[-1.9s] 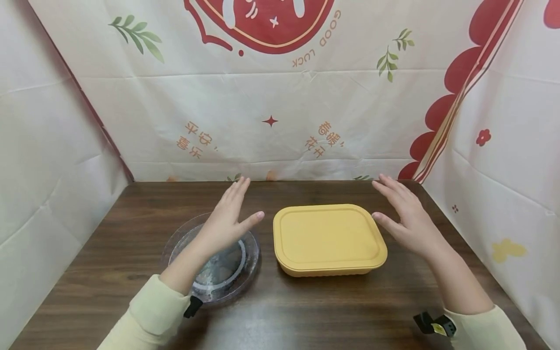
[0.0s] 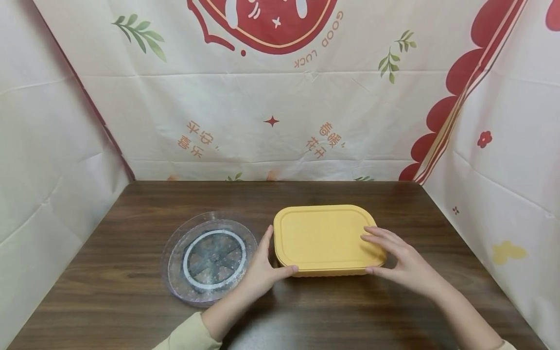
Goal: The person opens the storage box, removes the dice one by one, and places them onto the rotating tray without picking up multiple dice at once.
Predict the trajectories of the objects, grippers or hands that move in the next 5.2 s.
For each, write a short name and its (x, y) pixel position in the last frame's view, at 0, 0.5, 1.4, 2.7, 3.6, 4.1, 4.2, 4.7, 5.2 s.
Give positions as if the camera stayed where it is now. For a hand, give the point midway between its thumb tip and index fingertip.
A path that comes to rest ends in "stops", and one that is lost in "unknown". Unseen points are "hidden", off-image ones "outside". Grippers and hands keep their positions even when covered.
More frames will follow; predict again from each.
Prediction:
yellow plastic box lid: (330, 236) (329, 236) (329, 236) (329, 230) (331, 215) (331, 211) (331, 212) (331, 211) (340, 197)
right hand: (373, 254) (375, 258) (373, 261) (376, 257) (382, 242) (384, 236) (384, 235) (389, 227) (398, 214)

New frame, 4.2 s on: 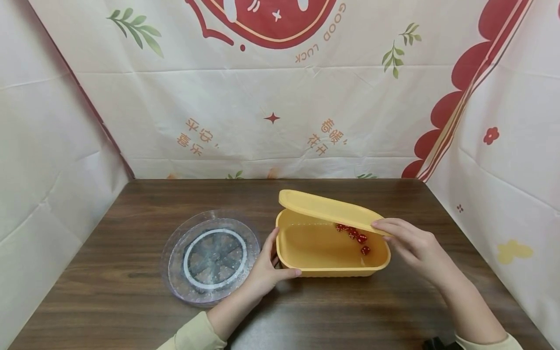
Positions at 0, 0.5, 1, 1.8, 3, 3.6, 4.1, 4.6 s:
yellow plastic box lid: (333, 212) (334, 211) (343, 197) (365, 178) (399, 179) (402, 198) (400, 209) (400, 212)
right hand: (388, 235) (393, 227) (402, 214) (425, 202) (445, 205) (447, 218) (446, 227) (445, 228)

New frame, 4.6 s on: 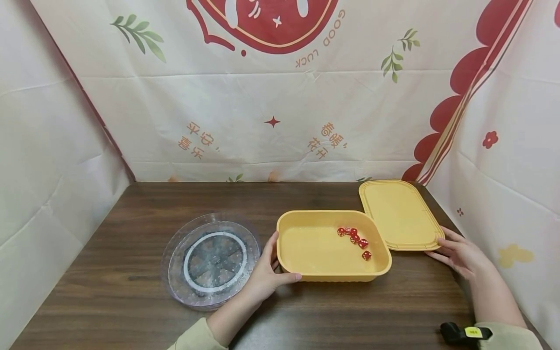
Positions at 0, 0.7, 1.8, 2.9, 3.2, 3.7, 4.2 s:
right hand: (445, 231) (440, 236) (439, 241) (436, 238) (435, 233) (433, 224) (425, 219)

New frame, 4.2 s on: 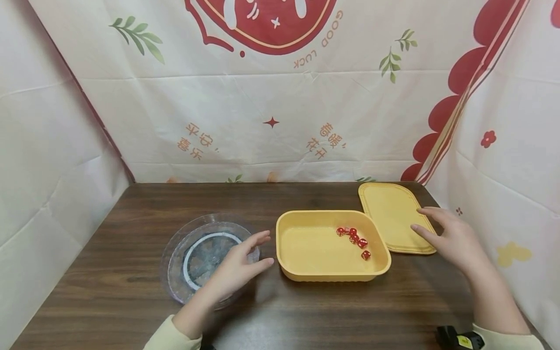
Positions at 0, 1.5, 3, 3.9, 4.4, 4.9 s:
left hand: (281, 245) (197, 233) (173, 245) (177, 253) stops
right hand: (423, 218) (367, 224) (349, 230) (348, 232) stops

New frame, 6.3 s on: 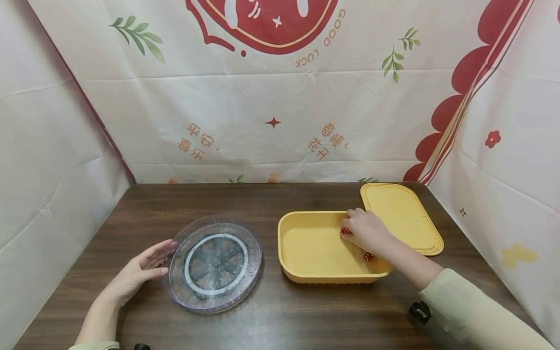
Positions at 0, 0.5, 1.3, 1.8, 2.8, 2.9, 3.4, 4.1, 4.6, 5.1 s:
red die with white dots: (346, 231) (345, 229) (337, 223) (327, 220) (299, 221) (296, 222) (276, 229) (254, 239) (246, 244) (243, 246)
right hand: (353, 235) (354, 232) (344, 227) (335, 224) (307, 224) (304, 225) (285, 232) (263, 241) (254, 247) (251, 250)

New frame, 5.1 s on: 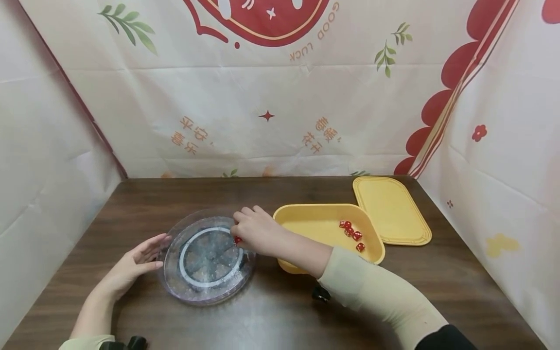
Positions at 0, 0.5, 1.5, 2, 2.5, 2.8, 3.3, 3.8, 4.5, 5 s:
red die with white dots: (238, 239) (238, 239) (236, 245) (235, 251) stops
right hand: (246, 243) (245, 243) (242, 249) (242, 248) (250, 241) (269, 233) (291, 228) (304, 225) (324, 220) (337, 218)

